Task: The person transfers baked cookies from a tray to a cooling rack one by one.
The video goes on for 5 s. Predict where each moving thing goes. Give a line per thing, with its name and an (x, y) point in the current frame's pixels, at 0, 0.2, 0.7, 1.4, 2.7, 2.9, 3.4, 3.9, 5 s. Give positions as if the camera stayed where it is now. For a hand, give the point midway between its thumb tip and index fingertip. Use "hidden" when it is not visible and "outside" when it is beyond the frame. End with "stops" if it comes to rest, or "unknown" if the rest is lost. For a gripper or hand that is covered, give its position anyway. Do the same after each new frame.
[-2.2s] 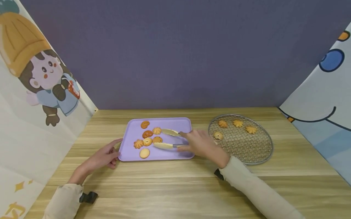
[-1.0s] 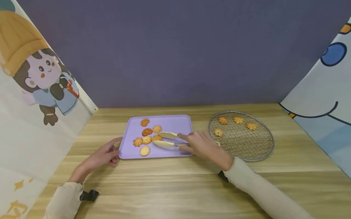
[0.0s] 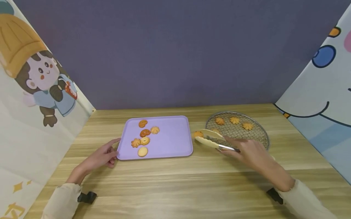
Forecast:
metal tongs with cream tips: (223, 143) (230, 141) (243, 139) (256, 138) (252, 139) (254, 140) (248, 138) (230, 138) (187, 136)
golden oval cookie: (199, 134) (206, 132) (217, 128) (232, 126) (228, 129) stops
right hand: (226, 146) (233, 145) (246, 142) (260, 141) (257, 142) (258, 143) (251, 140) (232, 140) (190, 138)

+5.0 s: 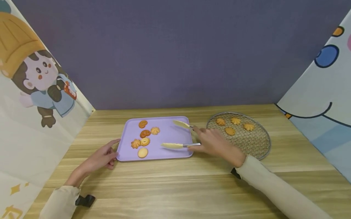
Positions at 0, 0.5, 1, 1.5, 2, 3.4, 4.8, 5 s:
metal tongs with cream tips: (188, 137) (178, 137) (175, 133) (176, 131) (181, 132) (214, 138) (250, 149) (251, 151)
golden swirl cookie: (155, 131) (155, 131) (155, 131) (156, 130) (160, 130) (188, 130) (221, 137) (223, 140)
right hand: (191, 139) (182, 140) (177, 136) (177, 134) (183, 134) (218, 140) (253, 153) (255, 155)

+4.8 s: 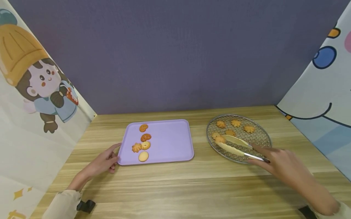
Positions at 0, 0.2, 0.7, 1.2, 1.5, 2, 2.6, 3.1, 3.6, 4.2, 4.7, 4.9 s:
metal tongs with cream tips: (249, 151) (250, 153) (251, 155) (251, 154) (248, 152) (237, 153) (225, 152) (202, 157) (185, 152) (168, 151) (162, 152) (167, 151)
pale smooth round cookie: (143, 156) (143, 156) (143, 156) (143, 156) (143, 156) (143, 156) (143, 156) (143, 156) (143, 156) (143, 156) (142, 154) (148, 151)
right hand: (252, 155) (254, 157) (255, 159) (256, 158) (252, 157) (241, 156) (227, 154) (206, 159) (187, 155) (170, 154) (164, 155) (168, 154)

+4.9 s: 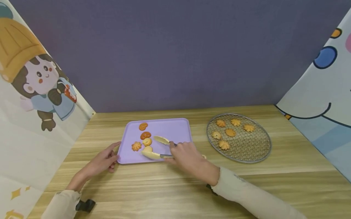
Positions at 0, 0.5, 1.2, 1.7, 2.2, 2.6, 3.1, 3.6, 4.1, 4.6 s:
metal tongs with cream tips: (167, 150) (170, 152) (172, 151) (183, 148) (194, 149) (205, 147) (218, 147) (235, 148) (250, 150) (258, 153)
pale smooth round cookie: (148, 150) (152, 149) (151, 149) (160, 144) (169, 142) (181, 140) (194, 139) (211, 137) (226, 138) (235, 141)
right hand: (169, 153) (171, 155) (174, 154) (185, 152) (196, 152) (208, 150) (222, 150) (239, 152) (254, 154) (263, 157)

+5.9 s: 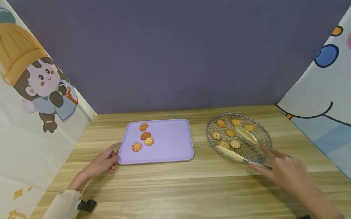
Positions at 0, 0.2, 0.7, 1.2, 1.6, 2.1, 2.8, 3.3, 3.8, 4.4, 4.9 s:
metal tongs with cream tips: (252, 152) (247, 153) (230, 153) (211, 153) (195, 151) (181, 148) (170, 143) (169, 142) (173, 140) (195, 138) (209, 139)
yellow ridged cookie with dark center: (149, 141) (149, 141) (149, 141) (149, 141) (149, 141) (149, 141) (149, 141) (152, 138) (155, 137) (173, 132) (185, 131)
right hand: (258, 157) (252, 156) (234, 156) (215, 156) (199, 154) (184, 150) (173, 147) (172, 148) (177, 144) (197, 140) (214, 142)

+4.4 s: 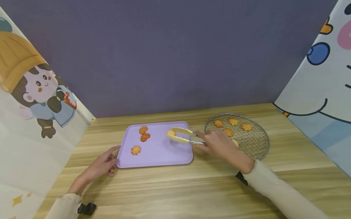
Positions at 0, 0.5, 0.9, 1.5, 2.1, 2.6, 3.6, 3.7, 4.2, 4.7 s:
metal tongs with cream tips: (193, 138) (207, 139) (215, 141) (227, 143) (242, 148) (255, 148) (265, 149) (265, 149) (265, 148) (259, 146)
yellow ridged cookie with dark center: (171, 134) (183, 132) (190, 132) (200, 133) (214, 136) (229, 135) (242, 136) (241, 136) (242, 135) hidden
right hand: (195, 141) (211, 142) (218, 143) (230, 146) (246, 152) (260, 152) (271, 152) (271, 152) (271, 152) (265, 152)

